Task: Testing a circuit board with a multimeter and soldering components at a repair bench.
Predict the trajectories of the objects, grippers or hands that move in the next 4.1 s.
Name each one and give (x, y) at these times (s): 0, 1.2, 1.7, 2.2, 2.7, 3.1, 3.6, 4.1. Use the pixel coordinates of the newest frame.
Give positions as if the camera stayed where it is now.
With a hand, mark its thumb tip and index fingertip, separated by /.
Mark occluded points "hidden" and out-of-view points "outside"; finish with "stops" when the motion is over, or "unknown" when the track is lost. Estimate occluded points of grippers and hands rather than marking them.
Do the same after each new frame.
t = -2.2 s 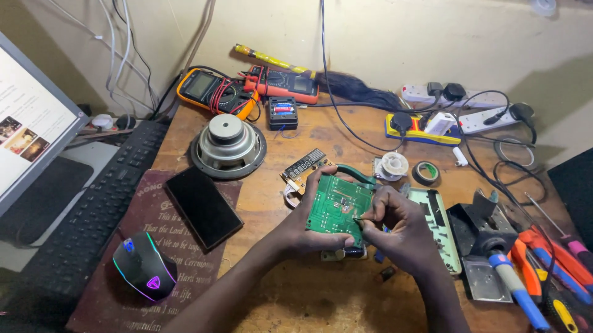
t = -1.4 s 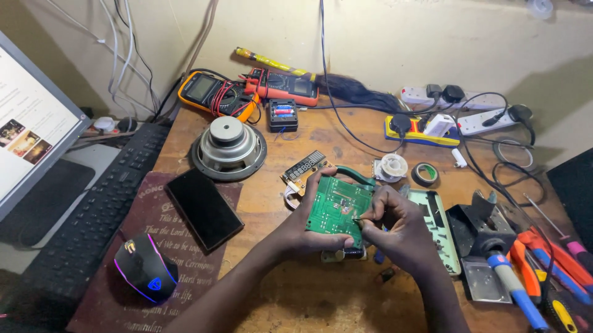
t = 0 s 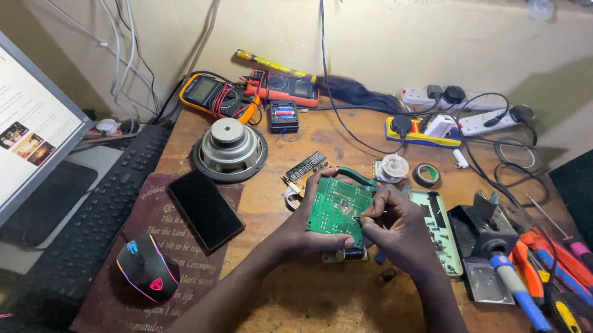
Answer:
small metal razor blade: (359, 217) (358, 218) (360, 216) (360, 218) (359, 219) (370, 213) (370, 225) (369, 237)
right hand: (365, 219)/(377, 219) (365, 220)/(375, 216) (365, 219)/(376, 215) (365, 223)/(373, 219) (365, 223)/(374, 219) (375, 217)/(372, 208) (391, 222)/(364, 205) (384, 229)/(377, 241)

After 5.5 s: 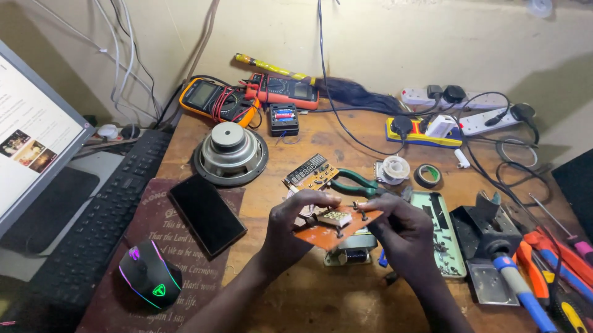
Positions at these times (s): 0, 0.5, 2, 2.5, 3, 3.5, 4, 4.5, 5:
green and brown circuit board with digit display: (337, 225) (338, 241) (335, 195) stops
left hand: (339, 226)/(331, 201) (334, 224)/(327, 214) (332, 216)/(340, 212) (328, 220)/(342, 206) (324, 215)/(342, 203) (313, 210)/(340, 213) (313, 205)/(341, 216) (318, 212)/(342, 219) (333, 216)/(343, 219)
right hand: (369, 214)/(363, 206) (367, 223)/(365, 215) (366, 207)/(366, 217) (367, 205)/(365, 213) (367, 205)/(364, 214) (367, 205)/(362, 216) (367, 202)/(369, 208) (361, 220)/(356, 203) (364, 214)/(359, 203)

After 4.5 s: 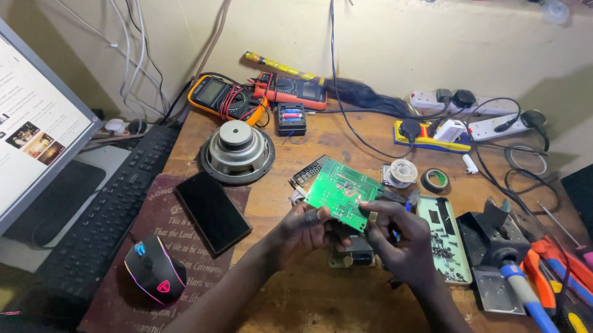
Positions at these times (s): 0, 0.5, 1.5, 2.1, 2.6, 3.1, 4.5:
green and brown circuit board with digit display: (344, 194) (345, 195) (360, 194) (372, 182) (368, 188) (359, 189) (359, 190)
left hand: (326, 213)/(349, 221) (341, 217)/(351, 221) (340, 209)/(350, 213) (336, 205)/(343, 208) (333, 203)/(342, 204) (342, 216)/(351, 200) (336, 210)/(340, 198)
right hand: (369, 223)/(365, 205) (372, 217)/(368, 205) (389, 197)/(379, 197) (402, 191)/(406, 203) (398, 195)/(387, 192) (384, 205)/(381, 198) (348, 226)/(348, 217)

